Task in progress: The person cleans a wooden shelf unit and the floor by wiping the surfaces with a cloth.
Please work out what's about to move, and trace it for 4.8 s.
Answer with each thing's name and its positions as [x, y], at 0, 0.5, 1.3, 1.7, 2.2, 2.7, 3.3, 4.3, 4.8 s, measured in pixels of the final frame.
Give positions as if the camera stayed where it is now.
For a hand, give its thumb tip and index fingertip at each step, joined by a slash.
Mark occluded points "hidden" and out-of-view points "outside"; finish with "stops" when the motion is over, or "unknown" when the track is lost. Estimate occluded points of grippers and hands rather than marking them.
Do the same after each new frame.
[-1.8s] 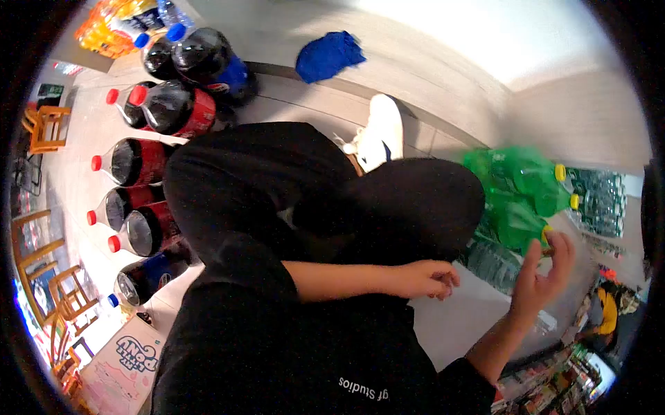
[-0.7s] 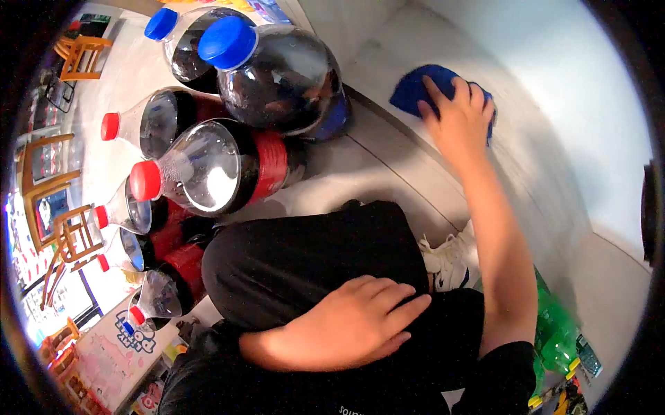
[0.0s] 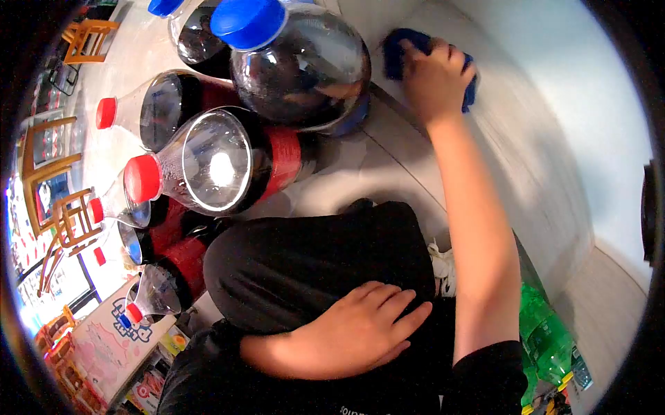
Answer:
blue cleaning cloth: [428, 64] [426, 62] [420, 68] [421, 63] [446, 61] [446, 61] [437, 58] stops
right hand: [410, 59]/[406, 43] [405, 62]/[391, 46] [401, 64]/[385, 50] [397, 65]/[383, 53] [427, 56]/[422, 38] [414, 74]/[412, 64] [394, 66]/[376, 48] [400, 60]/[389, 42] [398, 64]/[381, 50]

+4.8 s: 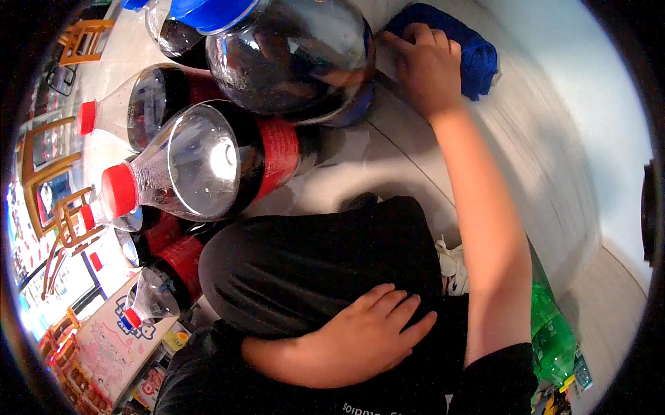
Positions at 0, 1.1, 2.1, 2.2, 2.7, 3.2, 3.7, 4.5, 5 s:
blue cleaning cloth: [447, 45] [450, 44] [449, 43] [445, 44] [467, 43] [493, 82] [447, 62] [471, 71] [466, 101]
right hand: [405, 51]/[386, 36] [404, 51]/[384, 36] [402, 44]/[397, 34] [396, 49]/[389, 38] [421, 43]/[419, 28] [445, 86]/[439, 65] [402, 90]/[386, 80] [453, 115]/[461, 73] [469, 93]/[496, 70]

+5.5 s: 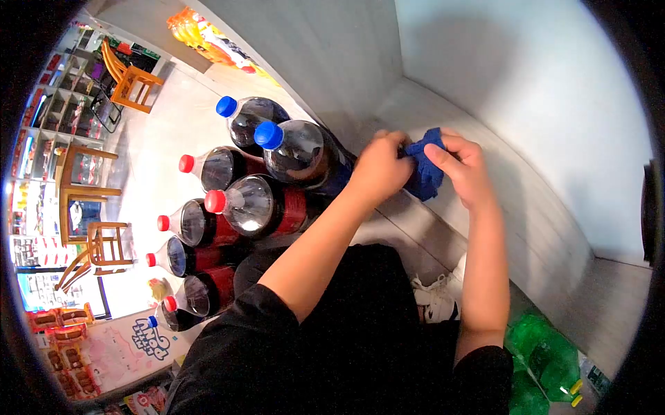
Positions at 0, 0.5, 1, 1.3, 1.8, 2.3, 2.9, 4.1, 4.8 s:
blue cleaning cloth: [424, 166] [391, 110] [345, 83] [339, 74] [338, 67] [336, 68] [335, 64] [280, 8] [310, 73]
left hand: [404, 159]/[403, 144] [362, 104]/[390, 103] [336, 92]/[356, 89] [329, 85]/[353, 78] [332, 83]/[356, 76] [326, 83]/[350, 76] [323, 80]/[348, 73] [291, 59]/[254, 37] [224, 63]/[218, 39]
right hand: [422, 152]/[429, 163] [385, 125]/[396, 100] [343, 95]/[346, 75] [340, 85]/[342, 65] [337, 82]/[341, 61] [334, 81]/[338, 61] [334, 78]/[339, 57] [269, 14]/outside [289, 86]/[315, 69]

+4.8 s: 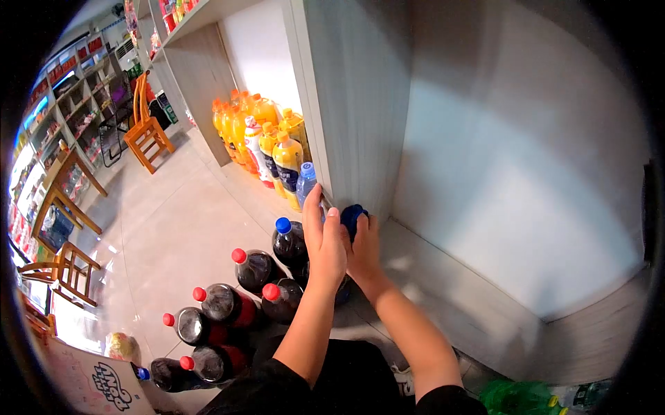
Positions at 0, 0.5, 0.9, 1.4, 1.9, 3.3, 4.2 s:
blue cleaning cloth: [353, 221] [347, 141] [349, 112] [359, 237] [357, 260] [397, 270] [399, 278]
left hand: [331, 211]/[318, 186] [333, 210]/[317, 186] [331, 211]/[318, 186] [323, 203]/[324, 178] [315, 199]/[330, 180] [392, 282]/[392, 264] [390, 293]/[388, 284]
right hand: [340, 226]/[355, 218] [334, 142]/[351, 123] [334, 113]/[352, 98] [351, 240]/[364, 230] [352, 270]/[359, 262] [397, 288]/[395, 274] [395, 302]/[395, 287]

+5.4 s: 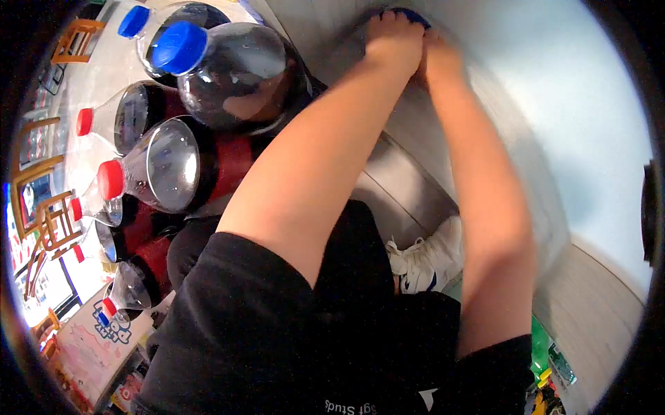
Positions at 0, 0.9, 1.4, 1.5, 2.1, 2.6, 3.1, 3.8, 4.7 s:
blue cleaning cloth: [403, 21] [381, 24] [391, 14] [375, 30] [386, 41] [401, 24] [432, 124] [458, 97] [455, 160]
left hand: [414, 45]/[411, 28] [390, 63]/[381, 29] [405, 46]/[391, 16] [391, 58]/[375, 36] [380, 97]/[367, 42] [423, 63]/[415, 26] [416, 156]/[424, 121] [450, 106]/[439, 89] [438, 173]/[445, 148]
right hand: [413, 56]/[423, 35] [381, 35]/[381, 16] [389, 27]/[394, 19] [370, 41]/[375, 32] [370, 53]/[368, 39] [415, 34]/[416, 25] [428, 142]/[430, 123] [459, 117]/[452, 87] [445, 185]/[450, 153]

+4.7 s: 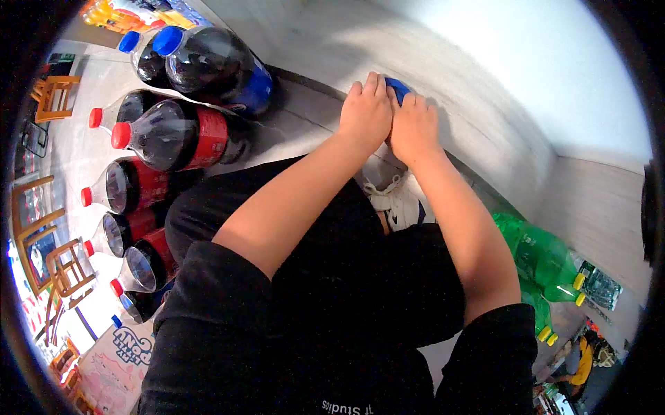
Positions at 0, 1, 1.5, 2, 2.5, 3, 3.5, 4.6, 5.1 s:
blue cleaning cloth: [396, 92] [398, 90] [400, 61] [391, 70] [372, 47] [366, 15] [475, 82] [456, 90] [451, 113]
left hand: [384, 107]/[384, 85] [384, 103]/[384, 90] [388, 66]/[385, 49] [375, 85]/[371, 71] [364, 65]/[355, 51] [360, 26]/[351, 16] [467, 89]/[461, 81] [450, 90]/[445, 85] [448, 110]/[445, 103]
right hand: [396, 116]/[390, 89] [398, 112]/[398, 89] [403, 67]/[400, 52] [394, 89]/[389, 69] [377, 65]/[369, 43] [381, 25]/[372, 12] [471, 102]/[474, 80] [454, 100]/[456, 88] [454, 121]/[456, 117]

